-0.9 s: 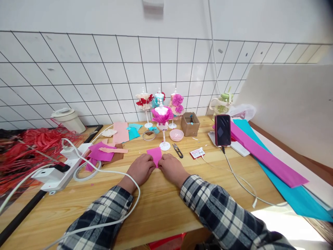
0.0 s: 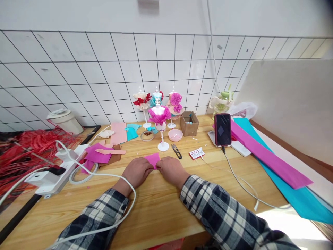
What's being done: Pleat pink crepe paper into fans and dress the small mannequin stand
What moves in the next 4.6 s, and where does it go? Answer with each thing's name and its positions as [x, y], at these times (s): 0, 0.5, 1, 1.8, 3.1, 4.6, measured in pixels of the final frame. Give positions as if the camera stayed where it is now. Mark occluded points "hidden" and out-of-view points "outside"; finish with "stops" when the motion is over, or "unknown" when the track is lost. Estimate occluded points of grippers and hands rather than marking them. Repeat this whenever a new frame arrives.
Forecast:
small pink crepe paper piece: [153, 160] [154, 161] [155, 161] [155, 164] [156, 167] [154, 163]

